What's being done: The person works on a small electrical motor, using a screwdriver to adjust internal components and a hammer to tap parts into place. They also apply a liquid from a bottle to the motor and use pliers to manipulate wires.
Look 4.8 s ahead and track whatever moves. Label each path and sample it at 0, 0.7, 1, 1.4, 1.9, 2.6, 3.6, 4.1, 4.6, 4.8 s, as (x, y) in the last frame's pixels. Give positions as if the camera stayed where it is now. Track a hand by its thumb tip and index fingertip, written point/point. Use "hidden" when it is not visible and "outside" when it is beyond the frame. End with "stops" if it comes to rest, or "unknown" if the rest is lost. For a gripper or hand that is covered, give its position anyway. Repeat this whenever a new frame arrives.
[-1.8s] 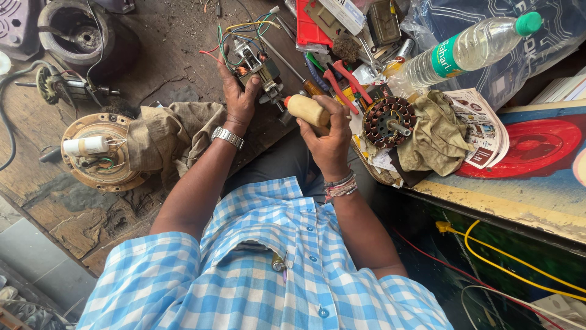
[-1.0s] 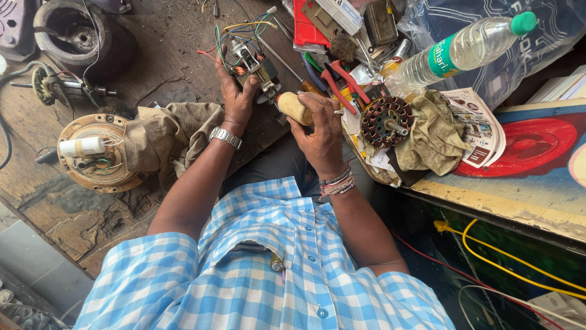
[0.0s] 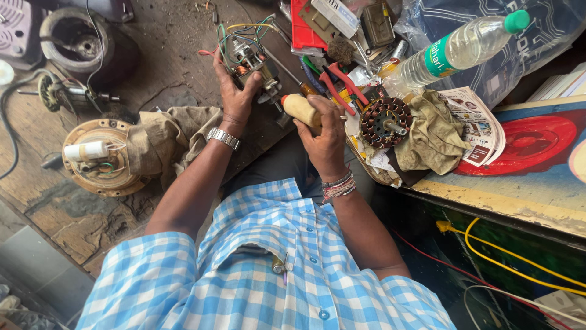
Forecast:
small electric motor with colored wires: (254, 67) outside outside (259, 4) (256, 4) outside outside (237, 9) (229, 23) (228, 24)
small oil bottle with red nozzle cap: (300, 109) (340, 80) (326, 85) (309, 77) (300, 76) (328, 88) (315, 85) (367, 80) (367, 57) (357, 65)
left hand: (263, 70)/(219, 36) (281, 13)/outside (278, 13)/outside (287, 17)/outside (284, 13)/outside (280, 0)/outside outside (262, 7)/outside (248, 24)/outside (249, 21)/outside
right hand: (295, 120)/(311, 97) (329, 92)/(360, 71) (314, 95)/(343, 73) (296, 86)/(322, 66) (287, 85)/(309, 65) (315, 98)/(344, 78) (302, 95)/(329, 79) (366, 87)/(379, 77) (361, 61)/(378, 44) (351, 72)/(366, 48)

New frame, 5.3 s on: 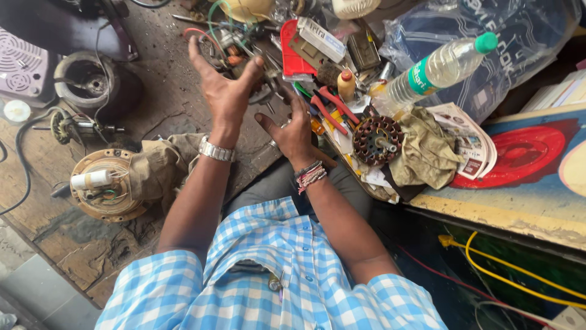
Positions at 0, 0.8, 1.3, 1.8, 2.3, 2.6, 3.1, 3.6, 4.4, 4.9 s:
small electric motor with colored wires: (242, 66) (248, 65) (212, 57) (207, 59) (219, 68) (212, 62) (210, 63) (242, 97) (250, 101) (253, 103)
left hand: (260, 62)/(189, 39) (267, 60)/(189, 31) (230, 53)/(150, 32) (215, 51)/(153, 44) (221, 53)/(171, 58) (209, 47)/(168, 54) (197, 47)/(165, 52) (213, 92)/(245, 81) (223, 94)/(249, 87) (225, 91)/(251, 91)
right hand: (257, 117)/(283, 86) (258, 105)/(287, 80) (259, 121)/(257, 118) (272, 114)/(255, 107) (253, 124)/(257, 125) (242, 150)/(235, 133) (222, 170)/(221, 166) (252, 121)/(259, 61) (247, 129)/(251, 74) (251, 122)/(270, 73)

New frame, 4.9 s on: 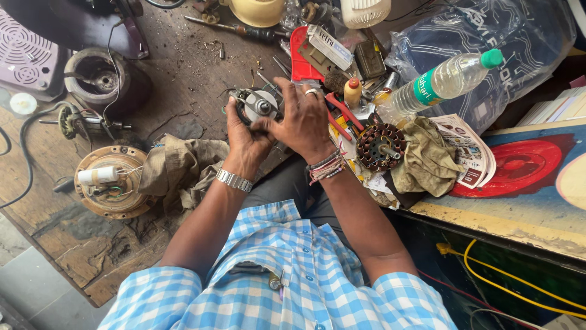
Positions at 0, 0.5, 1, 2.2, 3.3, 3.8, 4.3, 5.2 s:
small electric motor with colored wires: (258, 106) (256, 105) (254, 107) (251, 108) (260, 103) (252, 97) (253, 95) (261, 97)
left hand: (230, 93)/(256, 94) (227, 98)/(256, 93) (224, 97)/(253, 94) (222, 98)/(254, 94) (235, 88)/(250, 88) (242, 95)/(221, 87) (247, 95)/(216, 77) (257, 98)/(221, 76)
right hand: (256, 125)/(278, 78) (257, 129)/(273, 76) (255, 125)/(273, 71) (253, 137)/(267, 80) (256, 126)/(282, 77) (262, 127)/(283, 96) (265, 127)/(288, 99) (270, 131)/(296, 99)

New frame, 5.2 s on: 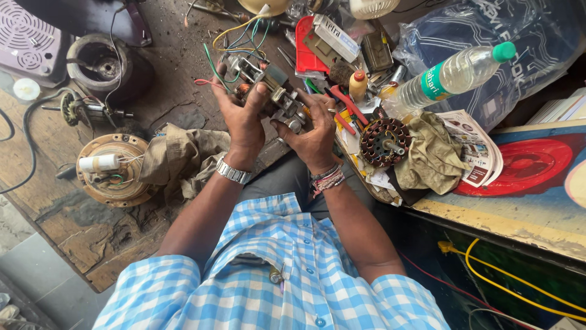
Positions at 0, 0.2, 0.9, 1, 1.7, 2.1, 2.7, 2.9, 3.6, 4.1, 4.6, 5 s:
left hand: (260, 89)/(225, 65) (262, 90)/(227, 65) (270, 86)/(234, 70) (271, 89)/(236, 74) (270, 90)/(234, 74) (271, 89)/(233, 75) (270, 88)/(232, 74) (268, 90)/(232, 76) (271, 88)/(234, 74) (264, 93)/(231, 80) (266, 90)/(229, 77) (263, 91)/(227, 77)
right hand: (273, 123)/(300, 90) (271, 121)/(299, 90) (277, 121)/(303, 94) (280, 114)/(294, 96) (281, 121)/(297, 94) (278, 122)/(298, 97) (275, 124)/(303, 96) (276, 123)/(301, 92) (278, 124)/(303, 97) (275, 122)/(296, 94) (275, 120)/(290, 105) (269, 127)/(293, 99)

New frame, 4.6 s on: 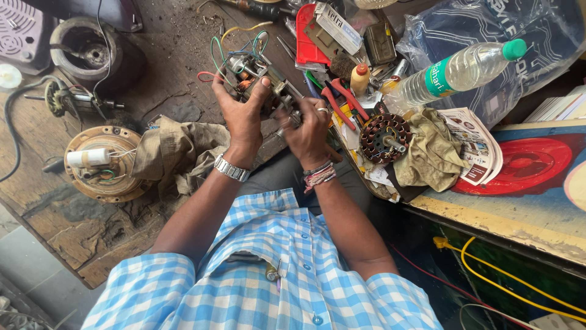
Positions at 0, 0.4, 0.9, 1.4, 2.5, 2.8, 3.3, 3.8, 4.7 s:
small electric motor with colored wires: (259, 85) (260, 87) (264, 81) (236, 91) (231, 99) stops
left hand: (264, 81)/(226, 67) (261, 82)/(223, 66) (270, 77)/(220, 51) (245, 122)/(243, 47) (257, 121)/(233, 58) (244, 128)/(231, 60) (259, 123)/(233, 55) (274, 110)/(253, 53) (252, 95)/(255, 59)
right hand: (273, 113)/(289, 97) (267, 120)/(292, 91) (274, 119)/(302, 88) (303, 137)/(309, 122) (311, 135)/(312, 123) (316, 121)/(319, 110) (298, 130)/(301, 118) (267, 141)/(259, 124) (335, 114)/(342, 106)

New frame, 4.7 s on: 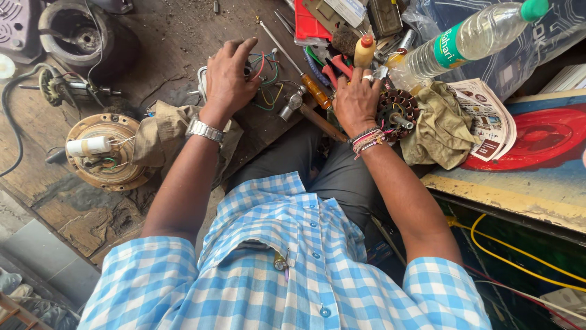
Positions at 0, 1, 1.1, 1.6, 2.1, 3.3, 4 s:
small electric motor with colored wires: (229, 82) (229, 81) (229, 81) (231, 82) (231, 84) (214, 89) (214, 89)
red-handled pliers: (339, 73) (307, 121) (292, 126) (285, 121) (276, 115) (260, 123) (260, 139)
left hand: (252, 77)/(253, 38) (254, 77)/(251, 36) (256, 79)/(250, 36) (260, 79)/(252, 36) (258, 81)/(249, 32) (266, 117)/(269, 118) (262, 149)/(254, 142)
right hand: (338, 94)/(346, 85) (303, 144)/(297, 116) (287, 150)/(278, 131) (282, 140)/(278, 130) (271, 142)/(273, 129) (264, 160)/(270, 129) (302, 121)/(303, 115)

